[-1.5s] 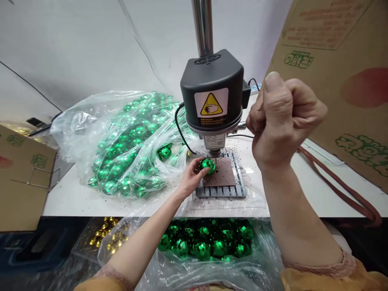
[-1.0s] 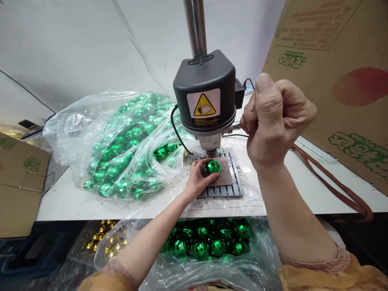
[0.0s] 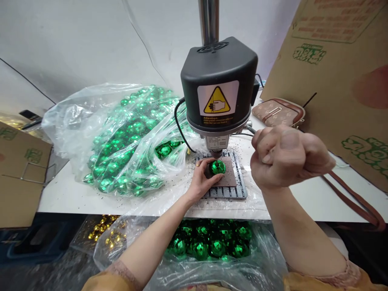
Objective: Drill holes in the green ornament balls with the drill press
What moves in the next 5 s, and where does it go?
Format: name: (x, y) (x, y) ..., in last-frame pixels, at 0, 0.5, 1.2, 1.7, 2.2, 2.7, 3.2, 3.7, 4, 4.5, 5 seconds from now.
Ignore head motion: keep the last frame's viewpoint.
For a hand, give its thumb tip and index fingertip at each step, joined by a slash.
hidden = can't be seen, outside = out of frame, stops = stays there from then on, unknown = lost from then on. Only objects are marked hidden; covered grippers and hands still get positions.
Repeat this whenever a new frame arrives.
drill press feed lever: (253, 132) (255, 135) (253, 131) (249, 132) (250, 128) (254, 129) (258, 128) (259, 127) (256, 130) (253, 134) (254, 136)
green faceted ornament ball: (218, 168) (218, 167) (211, 188) hidden hidden hidden hidden hidden hidden hidden hidden
green faceted ornament ball: hidden hidden hidden hidden (169, 149) (192, 163) (211, 165) (217, 169) stops
left hand: (222, 173)/(216, 160) (222, 173)/(216, 160) (216, 197)/(209, 182) (193, 257)/(196, 231) (167, 155)/(172, 147) (190, 160)/(192, 152) (214, 167)/(209, 156) (222, 174)/(215, 160) stops
right hand: (276, 137)/(287, 163) (269, 150)/(275, 170) (292, 75)/(290, 122) (293, 83)/(289, 126) (288, 88)/(285, 135) (291, 86)/(287, 131) (292, 92)/(272, 127) (283, 99)/(275, 132) (285, 117)/(285, 154) (281, 141)/(283, 163) (270, 154)/(274, 169)

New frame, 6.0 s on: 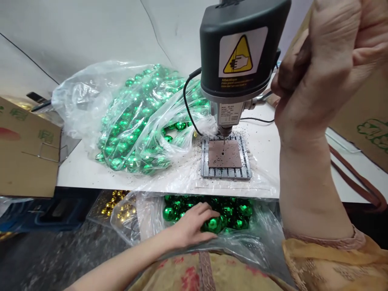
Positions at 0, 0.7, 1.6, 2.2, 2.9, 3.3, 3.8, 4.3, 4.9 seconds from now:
drill press feed lever: (271, 94) (270, 90) (271, 83) (275, 87) (280, 84) (278, 85) (276, 88) (272, 97) (269, 101)
green faceted ornament ball: hidden hidden (179, 127) (207, 142) (221, 146) (222, 147) (224, 149) stops
left hand: (217, 235)/(221, 212) (243, 246)/(250, 228) (183, 126)/(182, 123) (206, 139)/(199, 136) (224, 152)/(219, 139) (228, 151)/(220, 141) (229, 154)/(221, 142) stops
right hand: outside/(316, 58) outside/(314, 62) outside/(303, 67) outside/(305, 62) outside/(309, 60) outside/(308, 62) (326, 18)/(305, 89) (300, 88)/(300, 128) (285, 114)/(295, 139)

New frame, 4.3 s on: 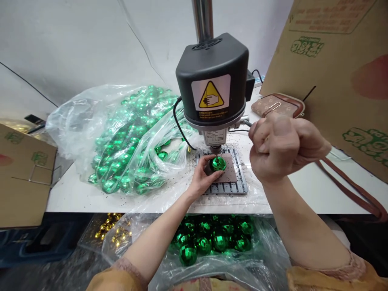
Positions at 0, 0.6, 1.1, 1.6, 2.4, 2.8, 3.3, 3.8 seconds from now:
green faceted ornament ball: (218, 165) (218, 165) (217, 164) (222, 209) hidden hidden hidden hidden
green faceted ornament ball: hidden hidden hidden hidden hidden (171, 150) (206, 159) (216, 164)
left hand: (223, 171)/(215, 157) (223, 171)/(215, 158) (223, 171)/(215, 158) (228, 219)/(224, 200) (167, 157)/(169, 153) (171, 146)/(172, 139) (210, 161)/(202, 153) (222, 170)/(214, 156)
right hand: (272, 121)/(281, 152) (264, 141)/(279, 163) (257, 147)/(272, 168) (283, 80)/(282, 120) (278, 82)/(279, 124) (280, 85)/(280, 130) (278, 90)/(265, 123) (281, 90)/(261, 121)

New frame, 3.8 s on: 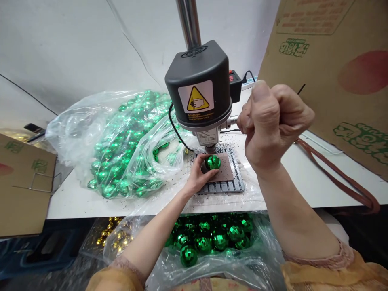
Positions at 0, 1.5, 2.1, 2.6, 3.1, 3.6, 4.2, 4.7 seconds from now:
drill press feed lever: (238, 120) (239, 130) (237, 124) (236, 124) (233, 121) (233, 121) (233, 121) (236, 120)
green faceted ornament ball: (213, 163) (214, 165) (210, 177) hidden hidden hidden hidden hidden
green faceted ornament ball: hidden hidden hidden hidden hidden hidden (186, 159) (207, 161)
left hand: (219, 169)/(210, 157) (220, 171)/(212, 158) (219, 187)/(209, 173) (207, 223)/(217, 221) (174, 152)/(176, 148) (173, 160)/(177, 152) (180, 154)/(182, 150) (209, 164)/(203, 154)
right hand: (256, 93)/(246, 120) (248, 141)/(262, 160) (250, 71)/(259, 112) (253, 72)/(262, 113) (252, 83)/(259, 120) (253, 85)/(260, 125) (254, 82)/(260, 124) (253, 83)/(264, 124)

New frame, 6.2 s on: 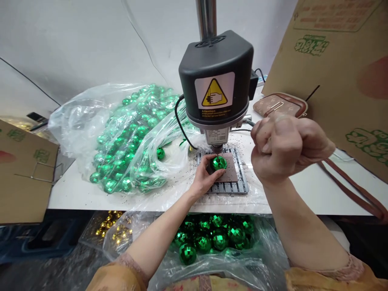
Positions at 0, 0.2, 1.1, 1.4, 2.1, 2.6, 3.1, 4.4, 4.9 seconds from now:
green faceted ornament ball: (219, 164) (219, 164) (216, 165) (210, 225) hidden hidden hidden hidden hidden
green faceted ornament ball: hidden hidden hidden hidden hidden hidden (189, 157) (218, 165) (219, 164)
left hand: (225, 170)/(217, 156) (225, 169)/(216, 157) (224, 170)/(213, 159) (213, 239)/(216, 226) (195, 213)/(197, 208) (163, 154)/(165, 151) (186, 154)/(188, 146) (225, 170)/(218, 156) (226, 170)/(217, 157)
right hand: (271, 121)/(286, 152) (268, 130)/(283, 156) (278, 86)/(283, 132) (285, 65)/(290, 115) (285, 78)/(285, 122) (281, 82)/(282, 126) (283, 82)/(281, 129) (278, 79)/(284, 127) (279, 108)/(284, 148)

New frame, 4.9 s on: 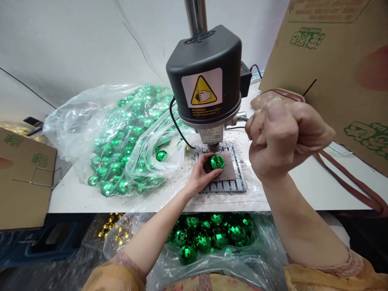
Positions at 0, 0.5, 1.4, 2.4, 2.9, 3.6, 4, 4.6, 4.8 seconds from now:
green faceted ornament ball: (216, 163) (217, 163) (212, 180) hidden hidden hidden hidden hidden hidden
green faceted ornament ball: (161, 155) (161, 155) (161, 155) (161, 155) (165, 151) (207, 160) (213, 162) (216, 163) (217, 163)
left hand: (223, 169)/(215, 156) (223, 170)/(215, 156) (222, 189)/(211, 173) (216, 226)/(223, 223) (167, 157)/(168, 146) (210, 159)/(206, 152) (217, 165)/(212, 153) (221, 168)/(215, 155) (222, 168)/(215, 155)
right hand: (270, 105)/(278, 145) (260, 133)/(275, 159) (273, 58)/(280, 112) (275, 70)/(275, 126) (274, 71)/(277, 120) (274, 72)/(276, 121) (272, 71)/(279, 122) (274, 96)/(273, 139) (270, 111)/(275, 147)

